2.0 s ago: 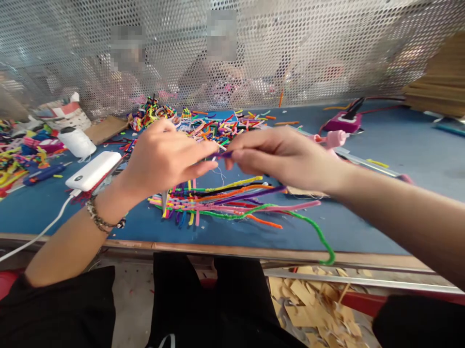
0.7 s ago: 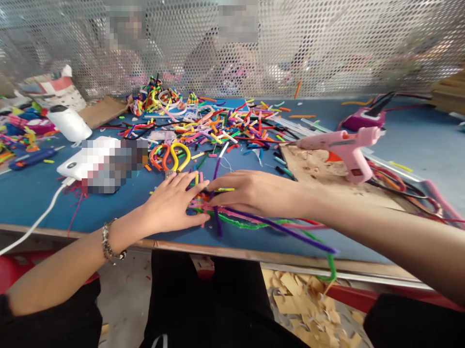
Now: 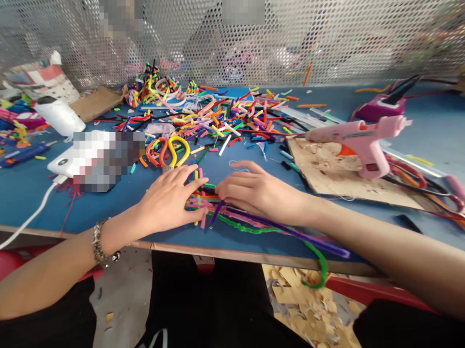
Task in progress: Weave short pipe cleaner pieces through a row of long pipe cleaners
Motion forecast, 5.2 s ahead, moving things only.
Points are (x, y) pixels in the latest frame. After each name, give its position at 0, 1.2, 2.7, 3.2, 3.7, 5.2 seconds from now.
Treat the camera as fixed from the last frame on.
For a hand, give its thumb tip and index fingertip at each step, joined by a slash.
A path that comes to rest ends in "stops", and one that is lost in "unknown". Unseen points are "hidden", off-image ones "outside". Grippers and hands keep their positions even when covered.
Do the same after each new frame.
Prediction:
short purple pipe cleaner: (219, 206) (216, 180) (212, 191) (214, 191) (214, 189) (213, 184)
left hand: (205, 209)/(204, 180) (209, 210)/(204, 187) (203, 194)/(204, 194) (206, 193)/(206, 194) (206, 189)/(203, 193) (205, 187)/(203, 191)
right hand: (226, 198)/(221, 201) (218, 166)/(221, 179) (216, 180)/(215, 189) stops

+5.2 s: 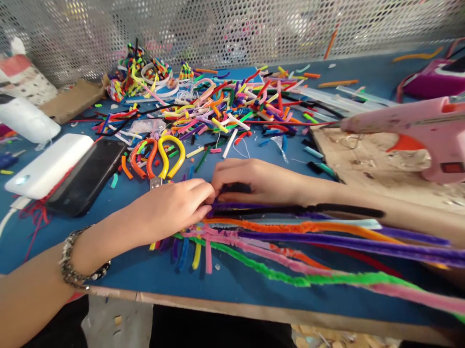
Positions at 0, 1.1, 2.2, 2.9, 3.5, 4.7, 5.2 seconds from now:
multicolored weave of long pipe cleaners: (243, 232) (242, 229) (231, 229) (231, 232) (231, 234) (227, 234) (232, 232)
left hand: (204, 205)/(202, 209) (211, 227)/(216, 199) (216, 246)/(220, 196) (216, 246)/(220, 192) (216, 252)/(219, 191) stops
right hand: (217, 197)/(218, 204) (234, 239)/(224, 228) (217, 237)/(213, 237) (236, 222)/(230, 229) (239, 223)/(239, 237) (223, 223)/(220, 224) (238, 228)/(237, 234)

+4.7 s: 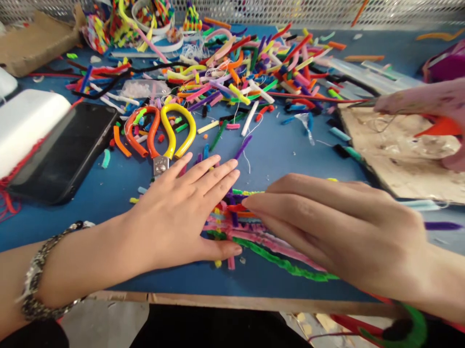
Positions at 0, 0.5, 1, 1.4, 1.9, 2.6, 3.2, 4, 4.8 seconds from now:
left hand: (240, 246)/(237, 172) (240, 244)/(239, 174) (236, 246)/(242, 179) (240, 247)/(243, 178) (241, 240)/(242, 174) (235, 248)/(232, 182) (244, 255)/(232, 189) (238, 253)/(230, 191) (237, 252)/(230, 186)
right hand: (264, 214)/(250, 214) (282, 219)/(261, 223) (283, 224)/(266, 234) (252, 244)/(242, 245) (278, 277)/(242, 273) (276, 235)/(251, 243) (287, 217)/(265, 223) (286, 214)/(274, 221) (284, 278)/(258, 266)

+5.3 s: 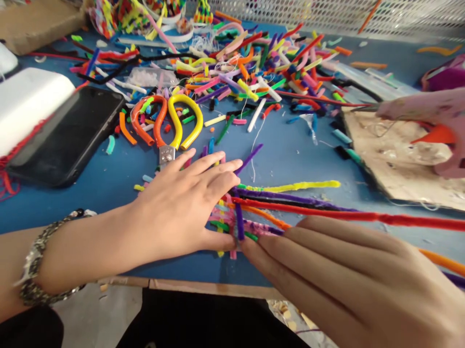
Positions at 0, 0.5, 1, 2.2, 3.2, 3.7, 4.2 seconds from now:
right hand: (287, 273)/(248, 267) (265, 244)/(239, 242) (296, 218)/(273, 227) (291, 234)/(273, 240) (310, 253)/(268, 261) (311, 244)/(269, 260) (291, 228)/(263, 233)

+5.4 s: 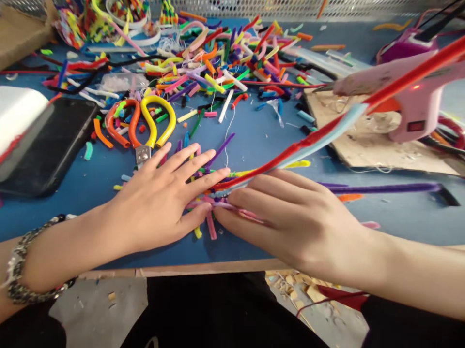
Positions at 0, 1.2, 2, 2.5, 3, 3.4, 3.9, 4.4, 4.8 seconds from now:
short purple pipe cleaner: (215, 182) (218, 191) stops
multicolored weave of long pipe cleaners: (238, 200) (237, 199) (240, 200) (240, 200) (239, 199) (242, 197) (239, 193) stops
left hand: (210, 201)/(226, 171) (212, 200)/(225, 171) (212, 212)/(234, 181) (209, 209)/(232, 177) (212, 210)/(233, 179) (214, 211)/(229, 172) (215, 212)/(229, 175) (214, 211)/(230, 175) (214, 213)/(232, 178)
right hand: (229, 214)/(221, 217) (247, 234)/(231, 231) (258, 248)/(240, 244) (254, 274)/(237, 286) (275, 228)/(250, 220) (262, 229)/(245, 231) (259, 230)/(230, 223) (273, 232)/(230, 228) (268, 208)/(232, 209)

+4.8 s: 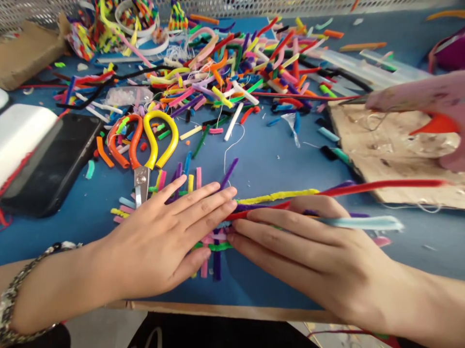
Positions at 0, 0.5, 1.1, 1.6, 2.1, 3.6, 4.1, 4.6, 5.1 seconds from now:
short purple pipe cleaner: (218, 219) (218, 217) (215, 216) (214, 214) (212, 212) (214, 211) (210, 212) (209, 215) (207, 215)
left hand: (213, 247)/(235, 208) (207, 279)/(222, 253) (190, 284)/(219, 255) (178, 278)/(218, 249) (174, 274)/(213, 247) (215, 247)/(223, 194) (213, 248)/(206, 189) (211, 249)/(205, 183) (213, 248)/(207, 183)
right hand: (271, 256)/(232, 243) (295, 272)/(232, 256) (276, 267)/(236, 260) (274, 267)/(239, 264) (268, 266)/(234, 260) (243, 256)/(218, 256) (245, 264)/(217, 261) (251, 266)/(226, 265) (244, 264)/(215, 259)

